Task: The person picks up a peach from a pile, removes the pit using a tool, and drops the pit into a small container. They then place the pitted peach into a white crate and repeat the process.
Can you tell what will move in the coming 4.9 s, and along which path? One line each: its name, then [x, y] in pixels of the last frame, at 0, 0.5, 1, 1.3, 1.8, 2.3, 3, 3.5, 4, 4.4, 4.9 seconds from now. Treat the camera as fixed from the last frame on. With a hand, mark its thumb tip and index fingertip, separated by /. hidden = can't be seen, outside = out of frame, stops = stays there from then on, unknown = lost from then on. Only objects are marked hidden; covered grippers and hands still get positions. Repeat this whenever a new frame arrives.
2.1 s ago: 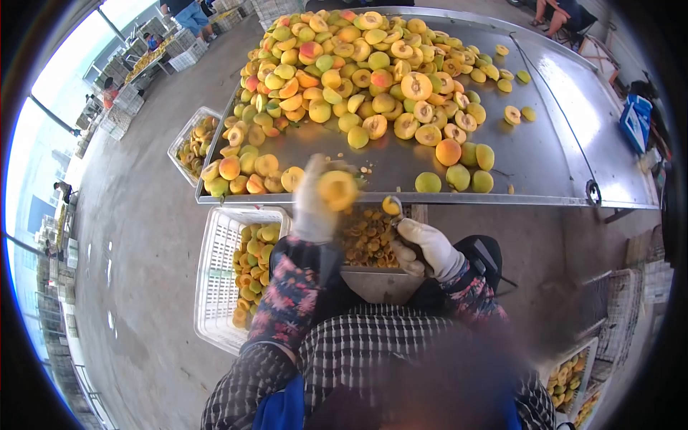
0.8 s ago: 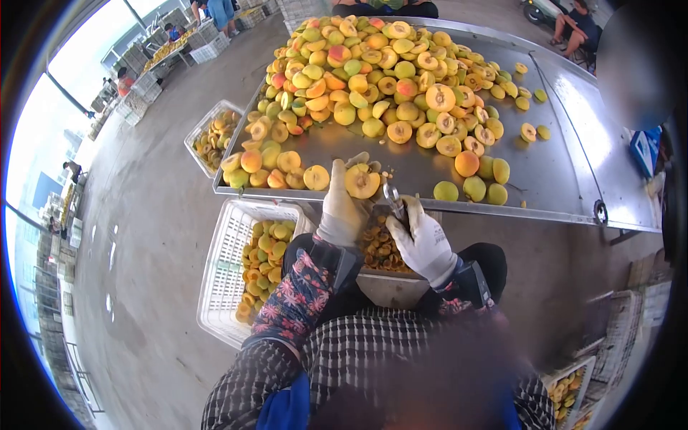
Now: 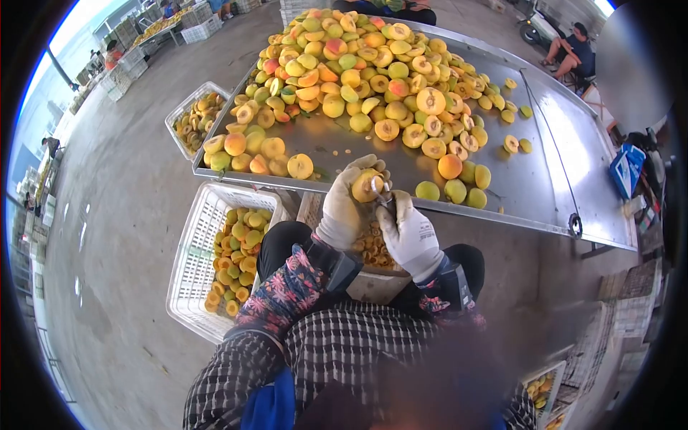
metal pitting tool: [384, 193] [384, 204] [380, 219] [381, 220] [395, 214] [394, 233] [399, 223] [389, 199] [382, 211] [375, 223] [383, 221]
yellow-green peach half: [367, 186] [372, 196] [374, 203] [379, 204] [385, 195] hidden hidden hidden hidden hidden hidden
orange-yellow peach half: [387, 130] [387, 130] [387, 130] [387, 130] [387, 130] [387, 130] [393, 131] [371, 180] [373, 195] [374, 203] [379, 195]
left hand: [354, 166]/[370, 160] [354, 163]/[379, 179] [355, 164]/[388, 189] [368, 164]/[386, 195] [376, 159]/[393, 183] [328, 143]/[317, 125] [395, 125]/[394, 121] [355, 156]/[375, 159] [364, 169]/[381, 174] [381, 179]/[388, 193] [376, 164]/[388, 175]
right hand: [383, 211]/[392, 198] [378, 227]/[388, 209] [378, 234]/[382, 219] [381, 227]/[371, 235] [399, 223]/[385, 232] [399, 245]/[402, 229] [397, 233]/[397, 219] [388, 211]/[397, 194] [380, 230]/[389, 208] [381, 238]/[377, 220] [395, 216]/[380, 231]

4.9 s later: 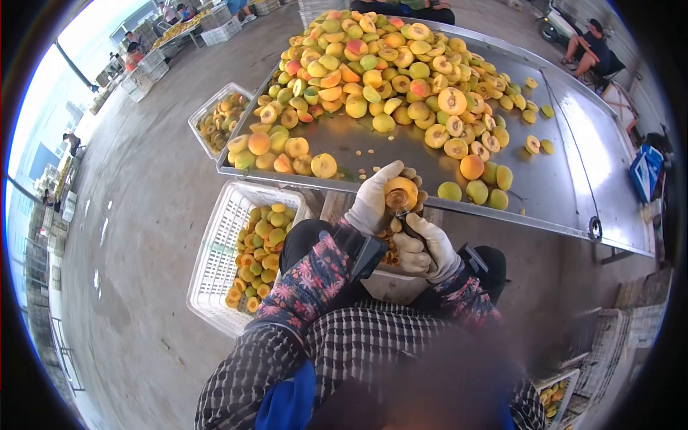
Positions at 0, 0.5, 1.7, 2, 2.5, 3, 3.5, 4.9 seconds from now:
metal pitting tool: [404, 220] [418, 218] hidden hidden hidden hidden hidden hidden
left hand: [398, 163]/[409, 175] [332, 143]/[327, 140] [327, 147]/[320, 134] [364, 164]/[360, 151] [467, 197]/[459, 189] [456, 192]/[455, 183] [458, 193]/[458, 184] [464, 187]/[462, 183]
right hand: [416, 216]/[400, 230] [419, 232]/[416, 237] [378, 273]/[384, 262] [378, 270]/[379, 259] [370, 271]/[369, 261] [366, 262]/[367, 254] [369, 264]/[371, 256] [369, 276]/[369, 270]

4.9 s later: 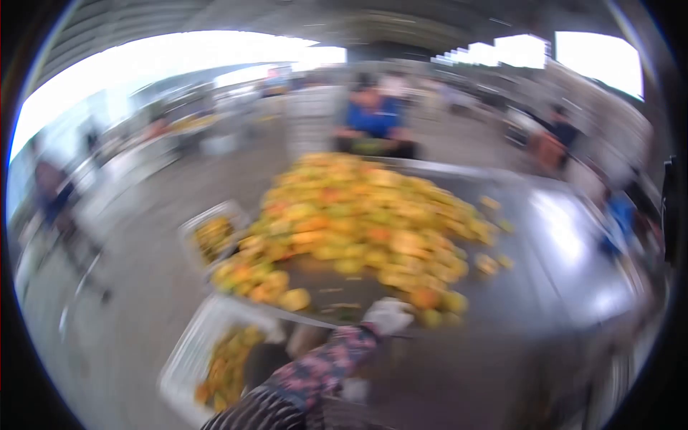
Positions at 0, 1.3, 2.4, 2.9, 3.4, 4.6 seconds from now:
metal pitting tool: hidden hidden hidden [382, 332] [369, 332] [361, 346]
green peach half: hidden [382, 300] [379, 313] [376, 319] [359, 323] [355, 332]
left hand: [409, 316]/[410, 313] [375, 289]/[384, 284] [366, 294]/[383, 297] [363, 306]/[373, 295] [342, 302]/[364, 304] [343, 306]/[363, 322]
right hand: [330, 390]/[331, 386] [337, 395]/[335, 386] [381, 338]/[389, 336] [378, 339]/[389, 335] [366, 347]/[373, 340] [362, 360]/[365, 351]

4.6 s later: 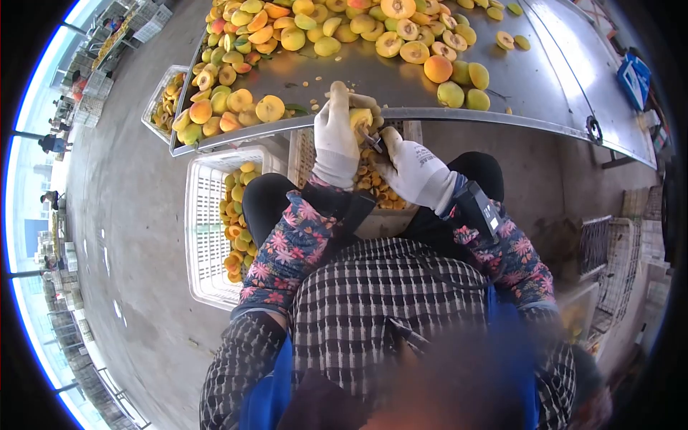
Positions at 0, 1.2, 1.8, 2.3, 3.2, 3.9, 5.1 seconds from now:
metal pitting tool: [374, 142] [372, 138] [378, 128] [377, 152] [384, 172] [358, 139] [373, 101]
green peach half: [360, 121] [365, 119] [370, 111] hidden hidden hidden hidden
orange-red peach: [437, 69] [437, 69] [437, 69] [437, 69] [396, 48] [294, 95] [329, 114]
left hand: [330, 86]/[368, 103] [369, 82]/[381, 112] [368, 77]/[380, 97] [243, 101]/[242, 98] [395, 32]/[401, 37] [277, 88]/[282, 81] [320, 101]/[330, 90]
right hand: [381, 162]/[383, 147] [368, 152]/[368, 150] [378, 136]/[373, 150] [391, 169]/[385, 144] [396, 185]/[398, 172] [369, 147]/[360, 126] [345, 112]/[341, 85]

